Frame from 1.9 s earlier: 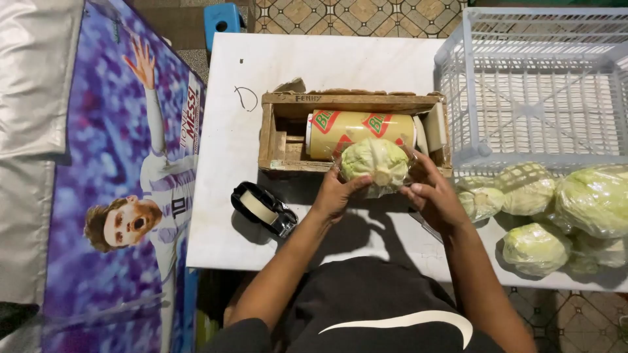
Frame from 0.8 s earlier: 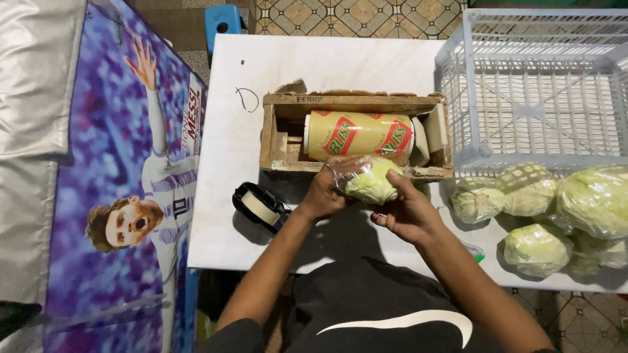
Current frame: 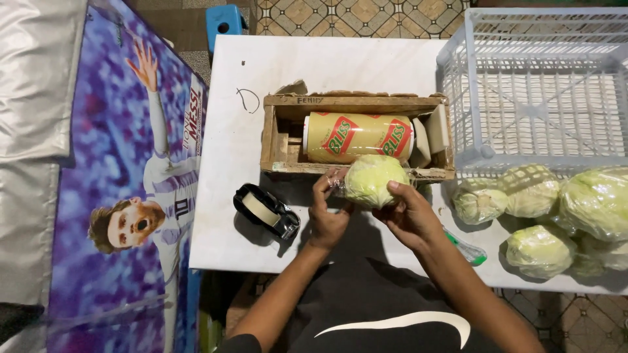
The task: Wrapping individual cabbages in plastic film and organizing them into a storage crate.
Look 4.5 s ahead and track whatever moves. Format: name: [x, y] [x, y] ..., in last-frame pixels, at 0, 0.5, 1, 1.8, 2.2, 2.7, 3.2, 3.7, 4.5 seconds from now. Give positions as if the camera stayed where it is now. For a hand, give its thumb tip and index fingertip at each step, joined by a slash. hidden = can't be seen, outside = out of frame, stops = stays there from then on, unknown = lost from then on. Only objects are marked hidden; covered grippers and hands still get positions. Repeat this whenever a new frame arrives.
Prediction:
small green cabbage: [376, 181] [369, 184] [366, 196] [366, 205] [370, 213] [362, 220] [362, 224] [362, 226] [353, 238]
green and grey utility knife: [465, 249] [465, 249] [465, 249] [465, 249] [465, 249] [454, 236] [460, 218] [349, 187] [448, 186]
left hand: [355, 193]/[335, 175] [337, 196]/[354, 208] [341, 175]/[359, 187] [366, 237]/[346, 180] [369, 225]/[359, 197] [360, 226]/[354, 206] [356, 226]/[360, 219] [356, 223]/[355, 214] [347, 239]/[348, 224]
right hand: [387, 182]/[382, 179] [373, 209]/[386, 170] [378, 215]/[386, 189] [378, 215]/[381, 184] [378, 234]/[388, 191] [439, 242]/[443, 226] [463, 202]/[450, 184] [349, 179]/[331, 165] [465, 190]/[441, 174]

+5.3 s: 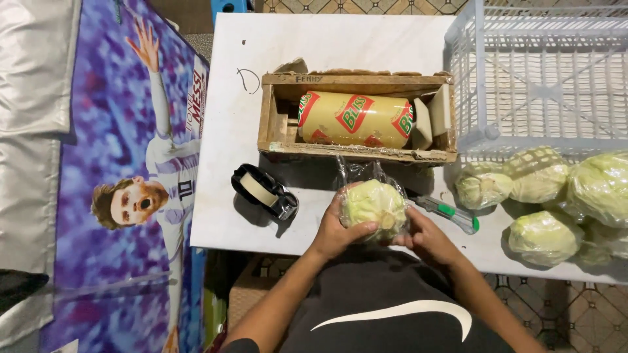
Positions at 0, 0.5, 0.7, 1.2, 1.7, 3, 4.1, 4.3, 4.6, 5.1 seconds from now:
small green cabbage: [374, 209] [383, 204] [385, 207] [395, 213] [395, 211] [413, 217] [388, 235] [387, 211] [395, 216] [392, 227]
left hand: [377, 230]/[361, 184] [352, 186]/[361, 179] [343, 183]/[352, 185] [362, 221]/[356, 197] [351, 193]/[348, 193] [361, 199]/[376, 196] [384, 203]/[396, 198] [361, 196]/[371, 190] [357, 202]/[367, 197] [370, 221]/[374, 220]
right hand: [406, 235]/[392, 195] [392, 214]/[391, 186] [397, 219]/[395, 191] [402, 228]/[405, 194] [406, 226]/[404, 195] [419, 239]/[434, 196] [428, 219]/[387, 195] [397, 241]/[406, 192] [455, 215]/[422, 169] [435, 209]/[399, 194]

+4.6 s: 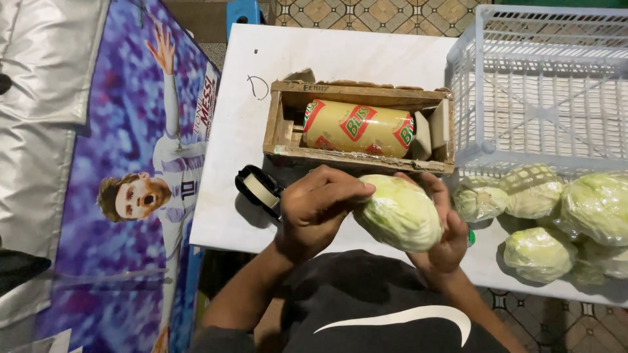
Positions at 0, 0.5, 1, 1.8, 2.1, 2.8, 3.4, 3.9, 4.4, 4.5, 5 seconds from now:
small green cabbage: [397, 213] [394, 225] [394, 253] [360, 202] [349, 210] [257, 193] [226, 158] [232, 154] stops
left hand: [362, 195]/[372, 189] [374, 210]/[379, 209] [376, 249]/[387, 235] [334, 213]/[341, 204] [333, 216]/[310, 201] [250, 210]/[229, 192] [246, 164]/[206, 161] [253, 160]/[210, 157] [252, 161]/[211, 157] [249, 161]/[208, 159] [254, 163]/[211, 157]
right hand: [455, 217]/[424, 173] [435, 213]/[401, 198] [401, 228]/[391, 192] [359, 226]/[399, 206] [348, 238]/[384, 218] [305, 219]/[310, 179] [271, 205]/[275, 209] [287, 226]/[295, 236] [287, 225]/[292, 231] [287, 225]/[291, 231] [296, 220]/[298, 222]

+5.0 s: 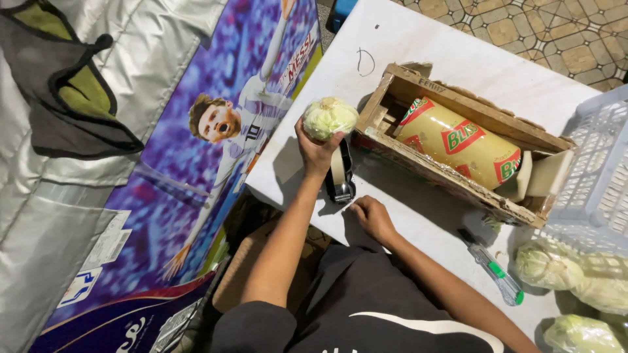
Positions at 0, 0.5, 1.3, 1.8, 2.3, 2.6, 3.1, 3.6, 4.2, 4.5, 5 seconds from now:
small green cabbage: [330, 118] [367, 132] [391, 139] [395, 141] [398, 143] [404, 149] [437, 190] [445, 209] [447, 216] stops
left hand: [346, 134]/[306, 112] [379, 158]/[352, 109] [399, 155]/[380, 118] [396, 162]/[383, 120] [391, 160]/[381, 117] [405, 188]/[388, 136] [418, 183]/[416, 144] [441, 184]/[442, 180] [438, 197]/[434, 194] [435, 202]/[427, 202] [433, 201]/[435, 193]
right hand: [352, 204]/[352, 207] [389, 160]/[385, 172] [402, 161]/[406, 169] [404, 165]/[419, 182] [419, 175]/[438, 162] [437, 171]/[441, 148] [435, 221]/[453, 162] [432, 241]/[454, 179] [429, 246]/[453, 183] [429, 251]/[454, 187] [433, 249]/[457, 188]

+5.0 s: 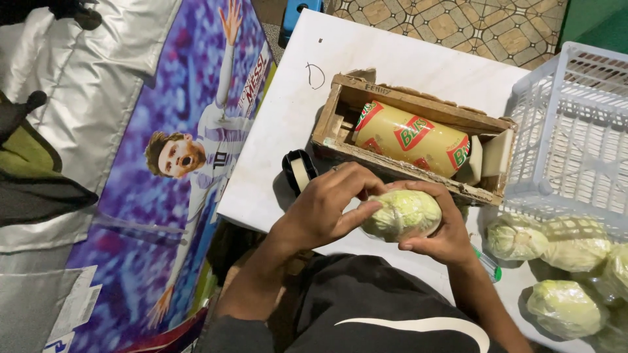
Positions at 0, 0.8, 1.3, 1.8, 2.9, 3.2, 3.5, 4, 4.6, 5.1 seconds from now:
small green cabbage: [402, 215] [402, 219] [404, 210] [401, 211] [420, 209] [414, 215] [417, 214] [420, 210] [434, 205] [433, 204]
left hand: [381, 202]/[382, 194] [382, 201]/[379, 203] [380, 204]/[383, 198] [390, 197]/[402, 181] [384, 192]/[386, 187] [381, 201]/[378, 196] [376, 191]/[374, 190] [372, 182]/[374, 186] [389, 186]/[390, 186] [410, 209]/[416, 195]
right hand: [397, 246]/[408, 183] [393, 252]/[406, 188] [400, 240]/[412, 177] [407, 234]/[414, 178] [432, 236]/[435, 176] [416, 246]/[430, 181] [419, 246]/[437, 181] [418, 240]/[441, 180] [430, 232]/[460, 179] [426, 228]/[453, 181]

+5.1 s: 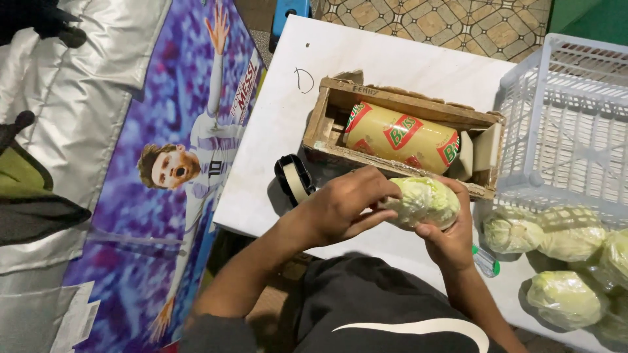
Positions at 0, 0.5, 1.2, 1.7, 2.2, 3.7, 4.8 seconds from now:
small green cabbage: [422, 202] [414, 202] [417, 205] [409, 211] [407, 214] [387, 235] [392, 226]
left hand: [397, 209]/[401, 195] [387, 202]/[400, 203] [403, 199]/[401, 198] [395, 188]/[397, 185] [388, 194]/[387, 198] [382, 204]/[384, 203] [368, 203]/[378, 204]
right hand: [418, 226]/[442, 178] [416, 223]/[430, 180] [414, 224]/[428, 185] [411, 233]/[427, 191] [408, 233]/[422, 193] [433, 202]/[412, 180] [446, 207]/[424, 213]

